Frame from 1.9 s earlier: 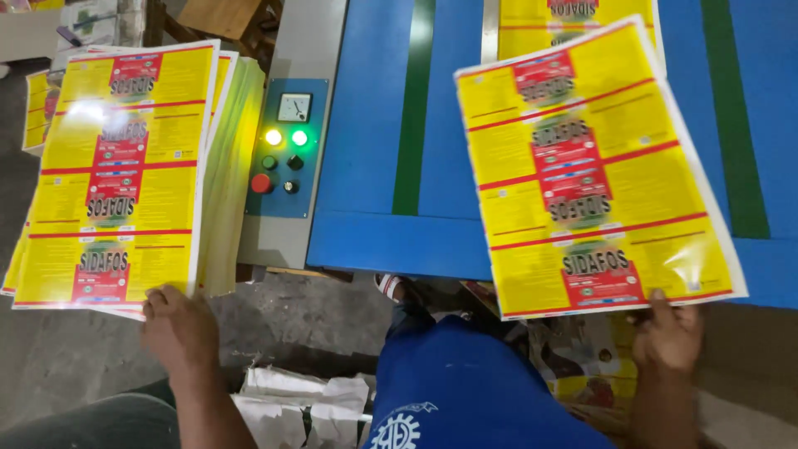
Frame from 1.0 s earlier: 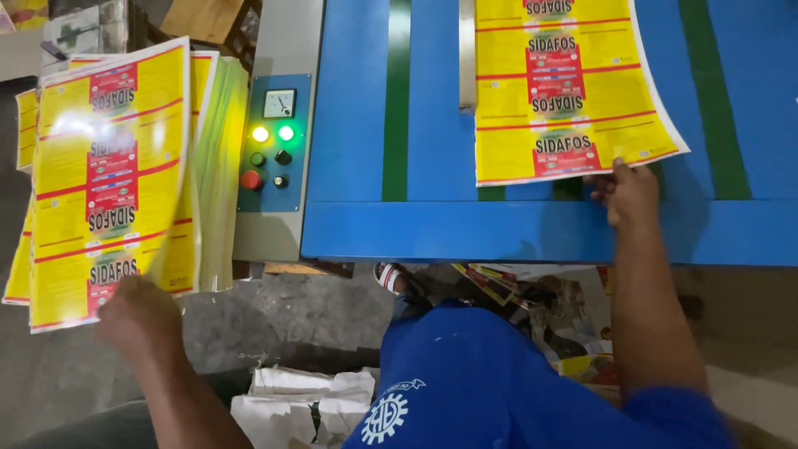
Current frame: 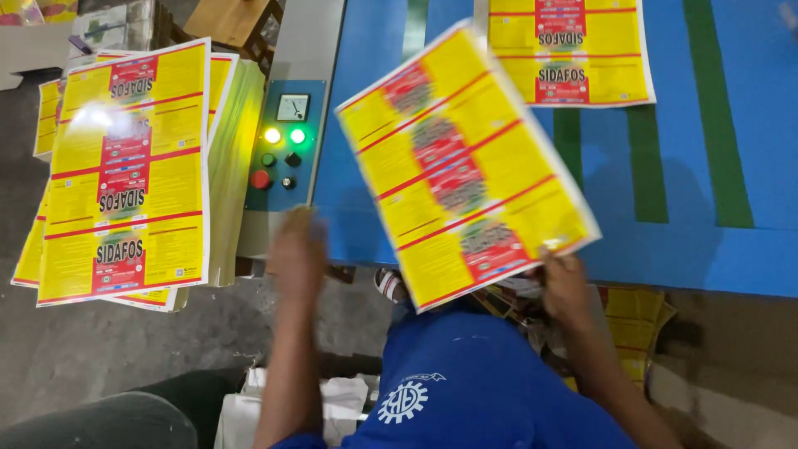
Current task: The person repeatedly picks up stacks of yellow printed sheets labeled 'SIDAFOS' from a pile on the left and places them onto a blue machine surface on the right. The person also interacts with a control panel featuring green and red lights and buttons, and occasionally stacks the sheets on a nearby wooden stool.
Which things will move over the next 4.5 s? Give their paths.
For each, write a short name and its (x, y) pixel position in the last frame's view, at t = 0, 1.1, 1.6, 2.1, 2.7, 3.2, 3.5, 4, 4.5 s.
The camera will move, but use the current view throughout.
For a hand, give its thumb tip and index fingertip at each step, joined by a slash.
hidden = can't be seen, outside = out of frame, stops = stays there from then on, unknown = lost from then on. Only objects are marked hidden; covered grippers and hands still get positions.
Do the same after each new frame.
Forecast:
yellow SIDAFOS printed sheet: (449, 165) (572, 114) (573, 63) (573, 63) hidden hidden hidden hidden hidden
yellow SIDAFOS printed sheet: (126, 165) (176, 152) (323, 179) (482, 162) (579, 160) (584, 114) (580, 67) stops
yellow SIDAFOS printed sheet: hidden (154, 166) (154, 166) (154, 166) (168, 147) (170, 159) (197, 158) (395, 185) (528, 157)
left hand: (322, 228)/(311, 214) (229, 240)/(227, 249) (453, 231)/(447, 231) (266, 236)/(252, 226) (168, 286)/(168, 294) (164, 274)/(159, 284) (220, 255)/(221, 256) (485, 230)/(467, 225) (212, 262)/(153, 263)
right hand: (542, 251)/(535, 258) (630, 213)/(626, 209) (455, 265)/(456, 233) (582, 262)/(579, 258) (661, 305)/(662, 299) (644, 226)/(642, 220) (616, 237)/(621, 225) (467, 255)/(466, 250) (630, 265)/(628, 265)

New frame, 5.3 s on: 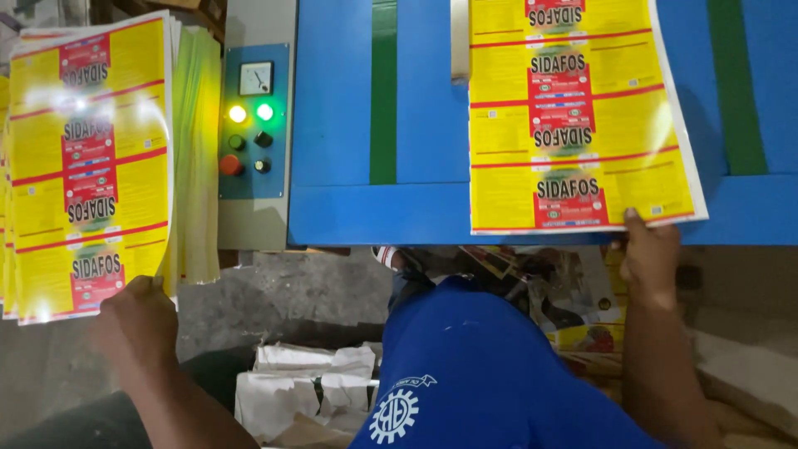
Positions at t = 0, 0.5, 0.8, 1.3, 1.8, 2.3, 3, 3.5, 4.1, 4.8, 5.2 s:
yellow SIDAFOS printed sheet: (561, 101) (548, 22) (548, 22) (548, 22) hidden hidden hidden hidden hidden hidden hidden
yellow SIDAFOS printed sheet: (90, 168) (77, 190) (271, 193) (466, 125) (581, 135) (564, 86) (517, 111) hidden hidden hidden hidden
yellow SIDAFOS printed sheet: hidden outside outside outside (90, 153) (97, 168) (448, 166) (605, 92) (616, 120) (586, 89) (578, 27)
yellow SIDAFOS printed sheet: hidden hidden hidden hidden hidden hidden (240, 238) (240, 238) (141, 164) (126, 169) (126, 176)
left hand: (156, 280)/(152, 296) (212, 261)/(215, 258) (419, 212)/(411, 214) (237, 225)/(221, 214) (168, 286)/(151, 296) (158, 267)/(150, 291) (364, 182)/(359, 196) (318, 175)/(303, 158) (235, 250)/(201, 245) (184, 253)/(182, 260) (182, 252)/(178, 255)
right hand: (629, 209)/(630, 199) (586, 202)/(585, 188) (438, 247)/(435, 219) (576, 220)/(573, 218) (671, 257)/(669, 255) (637, 201)/(632, 196) (443, 227)/(441, 192) (549, 186)/(543, 174) (670, 238)/(684, 221) (633, 191)/(639, 177) (629, 117)/(623, 115)

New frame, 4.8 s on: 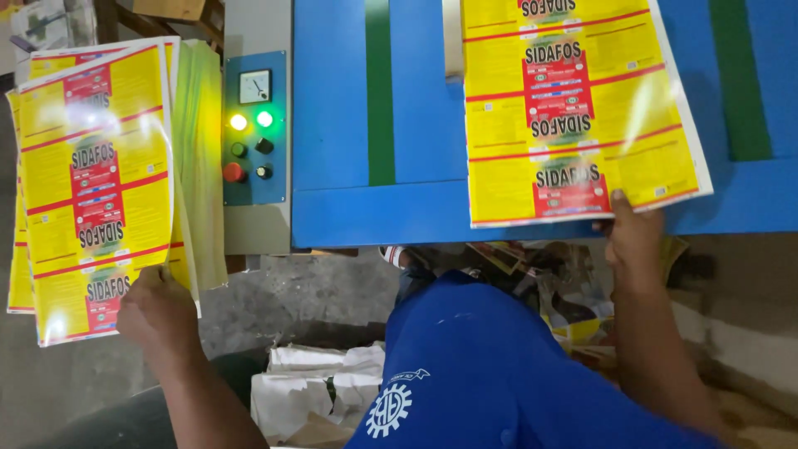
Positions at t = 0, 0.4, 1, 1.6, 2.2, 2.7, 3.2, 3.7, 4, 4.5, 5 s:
yellow SIDAFOS printed sheet: (557, 90) (549, 26) outside hidden hidden hidden hidden hidden hidden hidden hidden
yellow SIDAFOS printed sheet: (97, 196) (95, 203) (304, 172) (549, 95) (552, 74) (538, 96) hidden hidden hidden hidden hidden
yellow SIDAFOS printed sheet: hidden hidden (179, 209) (178, 184) (189, 139) (313, 107) (514, 132) (583, 125) (584, 125) (577, 79) (554, 21)
yellow SIDAFOS printed sheet: hidden hidden (85, 190) (85, 190) (85, 190) (85, 190) (85, 190) (85, 190) (85, 190) (100, 200) (204, 193)
left hand: (164, 273)/(162, 280) (161, 274)/(157, 277) (430, 191)/(419, 184) (288, 288)/(260, 250) (257, 243)/(252, 236) (352, 231)/(356, 212) (401, 262)/(401, 228) (196, 283)/(136, 295) (181, 307)/(154, 316) (168, 291)/(161, 310) (320, 244)/(319, 245)
right hand: (617, 191)/(623, 176) (610, 115)/(605, 112) (432, 247)/(431, 218) (641, 212)/(643, 203) (621, 185)/(617, 179) (538, 186)/(540, 159) (545, 226)/(545, 211) (628, 240)/(640, 217) (621, 241)/(627, 226) (601, 172)/(605, 159) (490, 219)/(484, 204)

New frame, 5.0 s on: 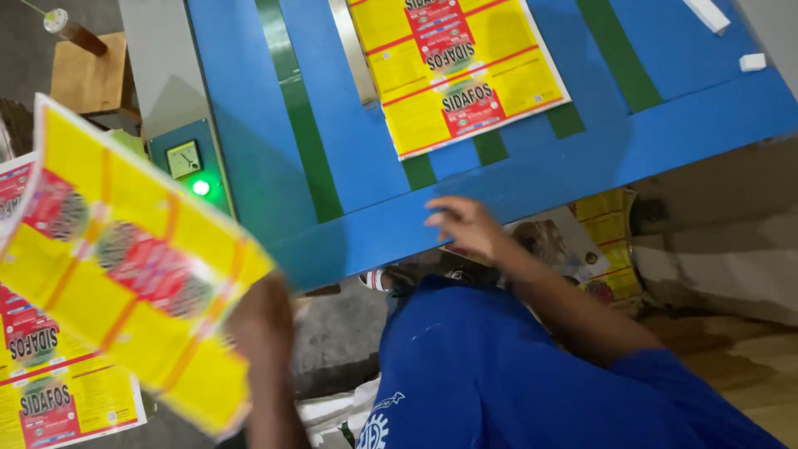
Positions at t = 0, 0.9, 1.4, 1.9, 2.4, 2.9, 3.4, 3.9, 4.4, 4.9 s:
yellow SIDAFOS printed sheet: (147, 268) (463, 125) (489, 122) (469, 65) (449, 24) outside outside outside hidden hidden
yellow SIDAFOS printed sheet: (27, 327) (27, 327) (13, 305) (21, 317) (32, 325) (14, 303) (80, 246) (346, 97) (416, 74) (384, 16)
yellow SIDAFOS printed sheet: hidden hidden hidden hidden hidden hidden (12, 309) (12, 309) (32, 297) (31, 328)
left hand: (275, 288)/(275, 289) (187, 337)/(119, 364) (131, 388)/(137, 397) (166, 348)/(166, 367) (156, 347)/(160, 361) (166, 340)/(168, 353) (311, 224)/(307, 221) (279, 235)/(261, 221) (171, 354)/(176, 368) (149, 357)/(157, 364)
right hand: (437, 221)/(430, 208) (581, 203)/(580, 198) (602, 210)/(604, 204) (563, 136)/(563, 125) (537, 88)/(530, 90) (519, 46)/(514, 47) (391, 232)/(378, 199) (511, 172)/(507, 182) (548, 144)/(544, 141) (533, 110)/(526, 111)

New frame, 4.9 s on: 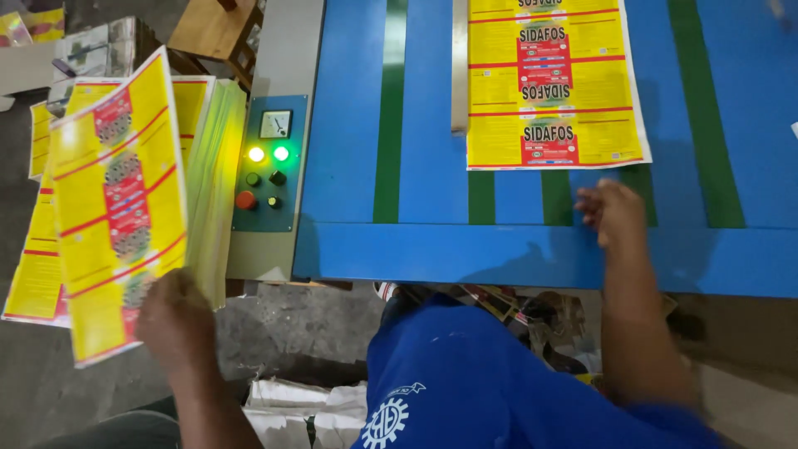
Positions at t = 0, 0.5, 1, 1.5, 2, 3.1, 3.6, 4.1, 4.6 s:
yellow SIDAFOS printed sheet: (126, 206) (323, 202) (509, 162) (547, 167) (539, 106) (536, 47) hidden hidden hidden
yellow SIDAFOS printed sheet: (40, 249) (40, 249) (40, 249) (82, 184) (86, 204) (424, 156) (569, 156) (548, 107) (538, 64)
yellow SIDAFOS printed sheet: hidden hidden hidden hidden hidden (101, 185) (101, 185) (109, 188) (173, 176)
left hand: (188, 274)/(191, 283) (443, 231)/(429, 217) (201, 280)/(141, 282) (143, 294)/(143, 311) (145, 315)/(145, 321) (336, 226)/(330, 200) (163, 297)/(144, 296) (146, 294)/(139, 297) (273, 230)/(274, 231)
right hand: (598, 180)/(590, 180) (423, 270)/(422, 248) (613, 267)/(616, 256) (633, 275)/(645, 258) (604, 191)/(605, 182) (526, 233)/(518, 240) (637, 271)/(638, 262) (602, 199)/(601, 191) (489, 232)/(489, 217)

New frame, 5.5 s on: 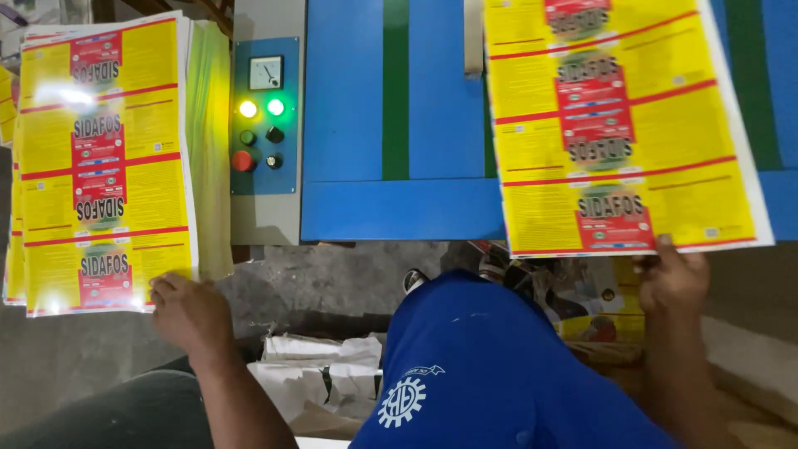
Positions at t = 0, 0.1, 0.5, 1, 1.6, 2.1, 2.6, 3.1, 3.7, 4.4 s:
yellow SIDAFOS printed sheet: (595, 110) (604, 119) (584, 113) (600, 70) (600, 70) (600, 70) hidden hidden hidden hidden
yellow SIDAFOS printed sheet: (98, 166) (102, 163) (108, 165) (125, 191) (366, 189) (568, 122) (595, 134) (607, 81) outside outside
yellow SIDAFOS printed sheet: hidden hidden hidden (12, 254) (12, 254) (12, 254) (102, 164) (110, 192) (91, 224) (410, 135)
left hand: (210, 276)/(165, 281) (186, 282)/(171, 291) (184, 264)/(181, 279) (213, 257)/(214, 260) (475, 202)/(453, 177) (219, 260)/(150, 268) (172, 283)/(167, 291) (167, 283)/(168, 301) (180, 282)/(190, 285) (372, 200)/(353, 177)
right hand: (657, 235)/(657, 228) (666, 243)/(666, 235) (631, 220)/(627, 215) (619, 193)/(612, 187) (485, 217)/(482, 208) (649, 236)/(653, 222) (650, 248)/(653, 236) (635, 170)/(637, 160) (607, 155)/(606, 149) (525, 207)/(518, 212)

